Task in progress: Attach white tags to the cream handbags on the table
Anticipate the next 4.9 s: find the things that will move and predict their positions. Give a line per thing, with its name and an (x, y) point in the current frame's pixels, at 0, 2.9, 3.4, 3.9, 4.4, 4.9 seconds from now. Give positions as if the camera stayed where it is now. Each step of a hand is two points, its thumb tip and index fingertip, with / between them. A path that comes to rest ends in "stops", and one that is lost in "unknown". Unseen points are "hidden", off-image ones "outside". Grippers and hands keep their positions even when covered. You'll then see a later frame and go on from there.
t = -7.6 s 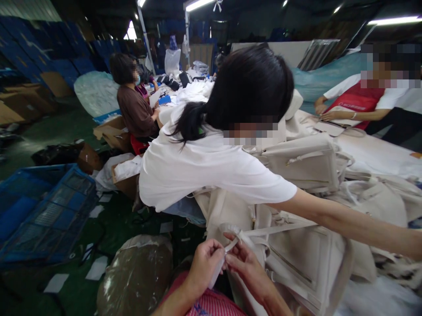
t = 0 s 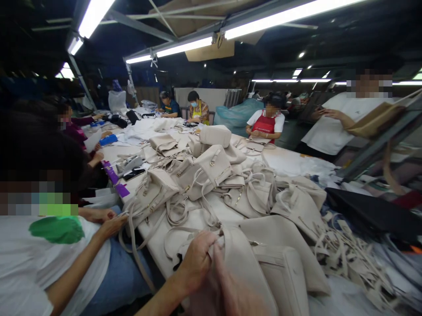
cream handbag with gold hardware: (228, 272) (213, 258) (214, 256) (218, 271) (217, 276) (218, 281)
left hand: (217, 244)/(213, 255) (207, 229)/(207, 226) (208, 228)/(208, 235) (211, 258)/(209, 256) (222, 285)/(221, 286) (220, 280)/(227, 282)

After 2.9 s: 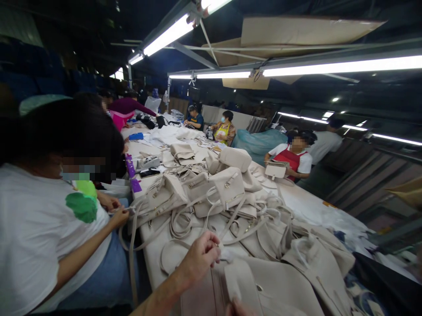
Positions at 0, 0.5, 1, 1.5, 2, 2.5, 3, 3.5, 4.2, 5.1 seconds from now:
cream handbag with gold hardware: (221, 288) (222, 285) (226, 305) (221, 310) (221, 315) outside (220, 315) outside (219, 315) outside
left hand: (219, 252)/(219, 249) (221, 252)/(219, 260) (221, 286)/(217, 283) outside outside outside/(218, 314) outside outside outside outside

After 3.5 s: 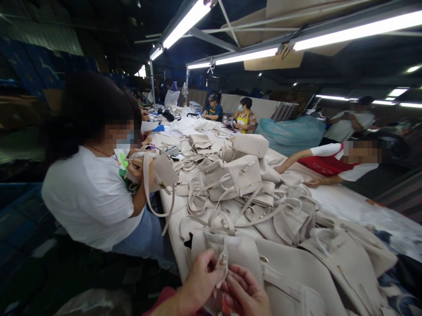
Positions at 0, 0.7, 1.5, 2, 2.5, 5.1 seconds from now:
left hand: (225, 272)/(218, 270) (224, 278)/(223, 273) (221, 295)/(225, 273) (220, 288)/(224, 287) (215, 282)/(221, 287) unknown
right hand: (229, 276)/(229, 269) (229, 273)/(228, 263) (226, 276)/(230, 279) (228, 274)/(238, 277) (226, 276)/(233, 263) outside

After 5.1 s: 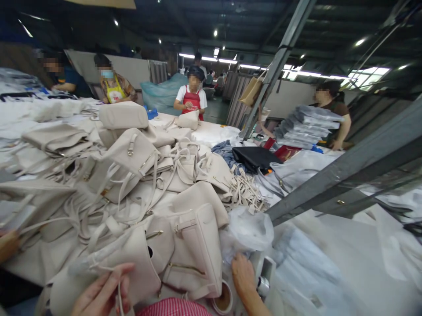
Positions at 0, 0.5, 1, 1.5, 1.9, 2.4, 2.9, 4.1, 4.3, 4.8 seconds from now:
cream handbag with gold hardware: hidden hidden (109, 269) (100, 281) (93, 282) (73, 308) outside outside outside outside
white tissue tag: hidden hidden hidden hidden (232, 260) (163, 311) outside outside outside outside
right hand: (238, 264)/(233, 265) (233, 304)/(221, 279) unknown

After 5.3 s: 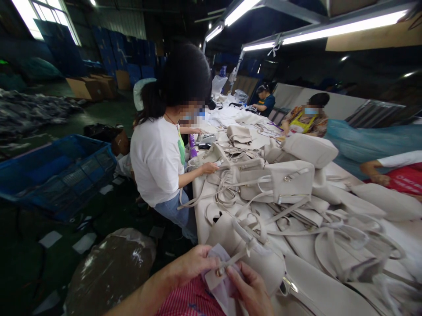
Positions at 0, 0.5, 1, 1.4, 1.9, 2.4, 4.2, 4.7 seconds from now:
cream handbag with gold hardware: (247, 259) (247, 258) (246, 257) (247, 255) (246, 254) (246, 255) (244, 252) (245, 251)
white tissue tag: (222, 274) (221, 279) (227, 276) (229, 279) (226, 275) (227, 275) (251, 280) (244, 271)
left hand: (224, 267)/(223, 265) (216, 285)/(221, 270) (230, 280)/(228, 268) (225, 274)/(222, 271) (216, 274)/(223, 275) (228, 283)/(225, 268) (246, 270)/(244, 264) (244, 256)/(247, 262)
right hand: (228, 268)/(226, 275) (229, 262)/(227, 249) (234, 262)/(237, 250) (236, 257)/(234, 257) (231, 254)/(234, 242) (233, 256)/(236, 240) (253, 297)/(249, 282) unknown

